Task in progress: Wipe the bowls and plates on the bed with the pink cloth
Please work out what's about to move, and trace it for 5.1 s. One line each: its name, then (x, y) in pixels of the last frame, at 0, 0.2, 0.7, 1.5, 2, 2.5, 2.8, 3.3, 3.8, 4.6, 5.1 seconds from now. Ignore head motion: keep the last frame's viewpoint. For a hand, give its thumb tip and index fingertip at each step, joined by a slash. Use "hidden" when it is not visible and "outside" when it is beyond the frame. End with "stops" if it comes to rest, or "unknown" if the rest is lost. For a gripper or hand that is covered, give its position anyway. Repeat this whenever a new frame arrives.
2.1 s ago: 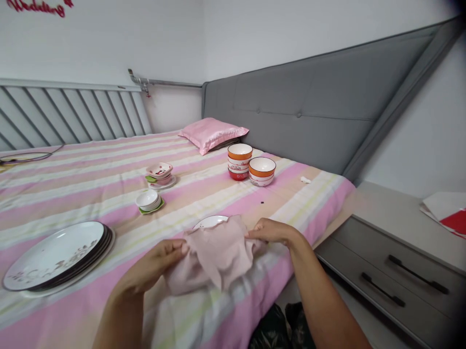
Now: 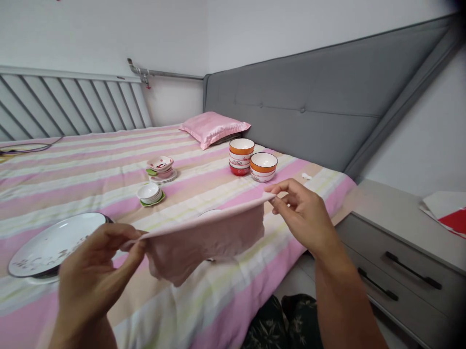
pink cloth: (208, 238) (208, 239) (212, 225) (214, 239) (214, 238) (211, 238) (217, 239) (214, 236) (207, 239) (196, 245) (211, 239)
left hand: (148, 240)/(138, 236) (148, 222)/(145, 212) (176, 254)/(178, 258) (181, 228)/(181, 222) (195, 234)/(194, 233) (188, 224)/(187, 216) (215, 246)/(216, 230) (216, 245)/(215, 229) (199, 222)/(207, 222) (196, 231)/(202, 227) (184, 223)/(189, 219)
right hand: (272, 196)/(272, 195) (265, 190)/(270, 194) (256, 213)/(260, 213) (246, 208)/(248, 201) (229, 223)/(225, 220) (226, 217)/(222, 208) (225, 243)/(213, 233) (228, 235)/(216, 232) (227, 218)/(210, 214) (205, 242)/(200, 212) (210, 229)/(209, 222)

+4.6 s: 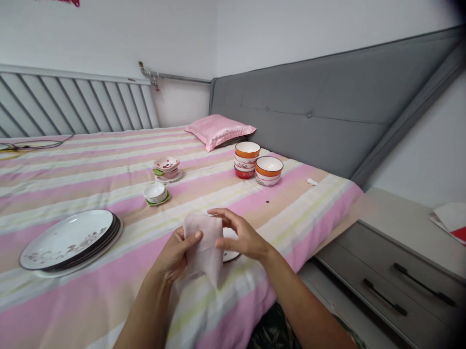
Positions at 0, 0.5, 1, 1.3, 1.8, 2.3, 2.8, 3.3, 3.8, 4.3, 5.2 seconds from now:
pink cloth: (203, 246) (217, 240) (236, 224) (231, 224) (209, 238) (237, 252) (226, 218) (215, 221) (230, 219) (212, 238) (225, 237)
white floral plate with dark rim: (221, 239) (221, 239) (216, 238) (216, 238) (221, 237) (221, 238) (222, 237) (228, 236) (222, 232) (194, 214) (196, 211)
left hand: (203, 232)/(209, 228) (191, 224)/(196, 220) (198, 234)/(198, 238) (197, 235)/(200, 236) (195, 224)/(202, 238) (204, 229)/(204, 238) (214, 238)/(212, 235) (217, 235)/(216, 221) (208, 225)/(206, 218) (180, 219)/(176, 212) (179, 219)/(172, 209)
right hand: (213, 244)/(208, 213) (217, 230)/(215, 223) (230, 231)/(224, 217) (219, 232)/(219, 215) (206, 248)/(197, 233) (250, 243)/(241, 249) (237, 224)/(220, 207) (223, 226)/(211, 211) (243, 223)/(229, 211) (224, 241)/(208, 230) (232, 218)/(226, 220)

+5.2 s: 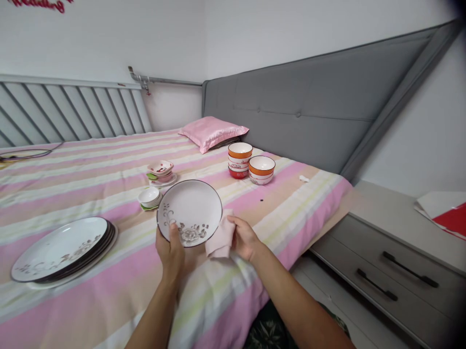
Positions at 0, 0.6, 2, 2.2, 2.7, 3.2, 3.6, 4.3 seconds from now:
pink cloth: (221, 238) (244, 233) (240, 227) (241, 229) (236, 235) (235, 233) (242, 235) (239, 239)
white floral plate with dark rim: (189, 213) (208, 223) (222, 253) (221, 256) (214, 223) (210, 224) (218, 257) (208, 242)
left hand: (173, 222)/(166, 213) (191, 222)/(188, 213) (208, 236)/(212, 223) (208, 236)/(212, 227) (201, 225)/(207, 219) (211, 235)/(204, 221) (209, 255)/(211, 236) (178, 221)/(200, 224)
right hand: (226, 219)/(221, 221) (243, 203)/(231, 208) (229, 217)/(227, 221) (227, 222)/(225, 220) (234, 211)/(233, 214) (235, 208)/(234, 207) (227, 221)/(225, 220) (228, 215)/(227, 216)

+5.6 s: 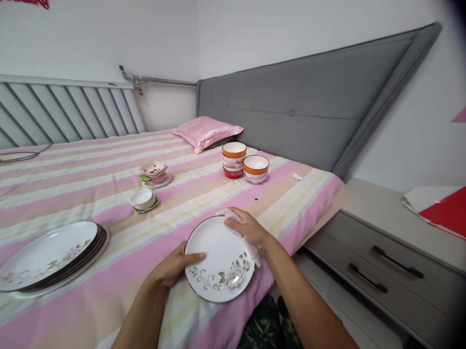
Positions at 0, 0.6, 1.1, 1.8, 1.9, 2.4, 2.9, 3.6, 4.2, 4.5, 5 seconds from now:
pink cloth: (242, 233) (221, 246) (237, 234) (222, 239) (217, 240) (221, 234) (233, 227) (205, 243) (266, 215) (271, 217) (272, 217)
white floral plate with dark rim: (219, 259) (220, 301) (214, 261) (199, 226) (196, 224) (194, 217) (204, 235) (180, 226) (173, 221) (181, 213) (216, 185)
left hand: (208, 257)/(214, 245) (209, 275)/(220, 260) (202, 250)/(208, 240) (192, 233)/(189, 225) (190, 233)/(186, 225) (184, 234)/(188, 225) (184, 226)/(189, 232) (156, 233)/(164, 234) (162, 233)/(159, 225) (171, 224)/(166, 219) (211, 184)/(211, 187)
right hand: (225, 221)/(219, 213) (208, 251)/(199, 243) (219, 222)/(216, 217) (224, 209)/(225, 208) (222, 211)/(222, 209) (221, 209)/(220, 207) (223, 210)/(221, 209) (207, 224)/(207, 218) (267, 202)/(264, 205) (275, 208)/(272, 209) (277, 207)/(274, 206)

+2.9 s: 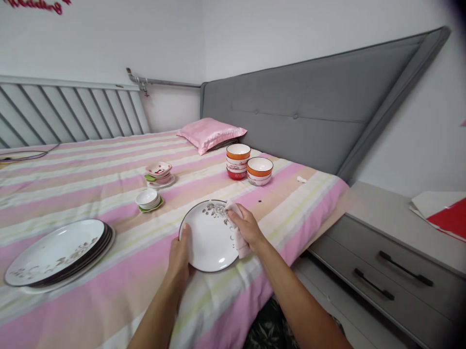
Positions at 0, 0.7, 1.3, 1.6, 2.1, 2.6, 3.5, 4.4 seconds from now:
pink cloth: (238, 228) (210, 244) (270, 217) (276, 219) (276, 219) (277, 218) (275, 228) (276, 229)
white floral plate with dark rim: (210, 236) (185, 226) (175, 222) (181, 214) (216, 187) (222, 184) (221, 191) (221, 191)
white floral plate with dark rim: (55, 252) (55, 252) (55, 252) (55, 252) (55, 252) (55, 252) (58, 257) (75, 255)
left hand: (189, 225)/(194, 232) (162, 232)/(169, 233) (167, 232)/(165, 224) (176, 224)/(172, 219) (215, 184)/(216, 188) (223, 183)/(222, 186) (96, 258)/(72, 249) (51, 300)/(85, 270)
right hand: (229, 211)/(226, 210) (213, 224)/(212, 219) (272, 204)/(269, 207) (280, 210)/(277, 211) (282, 209)/(278, 208) (282, 209)/(278, 209) (277, 219)/(278, 222) (276, 219)/(278, 223)

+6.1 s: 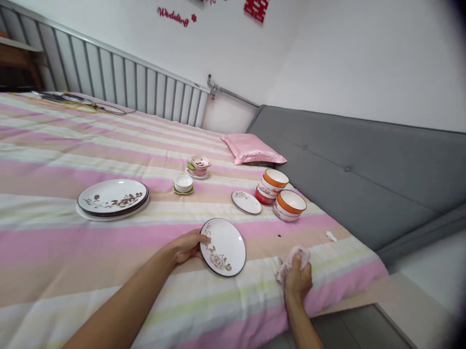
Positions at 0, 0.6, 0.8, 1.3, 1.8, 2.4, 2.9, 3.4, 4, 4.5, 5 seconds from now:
pink cloth: (291, 264) (252, 223) (240, 225) (221, 232) (225, 239) (255, 219) (235, 231) (245, 228) (239, 231) (225, 240) (247, 240)
white floral plate with dark rim: (223, 246) (226, 233) (236, 247) (235, 239) (225, 223) (230, 231) (231, 255) (233, 257) (215, 231) (208, 222) (223, 245)
left hand: (214, 242)/(218, 236) (222, 235)/(221, 229) (230, 242)/(231, 239) (226, 237)/(231, 233) (220, 229)/(222, 223) (219, 228)/(224, 228) (220, 231)/(229, 236) (220, 231)/(228, 240) (198, 220)/(206, 220) (190, 221)/(198, 220) (205, 223)/(212, 233)
right hand: (298, 255)/(294, 259) (250, 222)/(256, 216) (240, 226)/(247, 215) (223, 237)/(221, 219) (231, 245)/(221, 232) (258, 228)/(259, 212) (244, 235)/(234, 232) (240, 231)/(251, 229) (234, 227)/(236, 228) (219, 232)/(221, 230) (240, 235)/(240, 233)

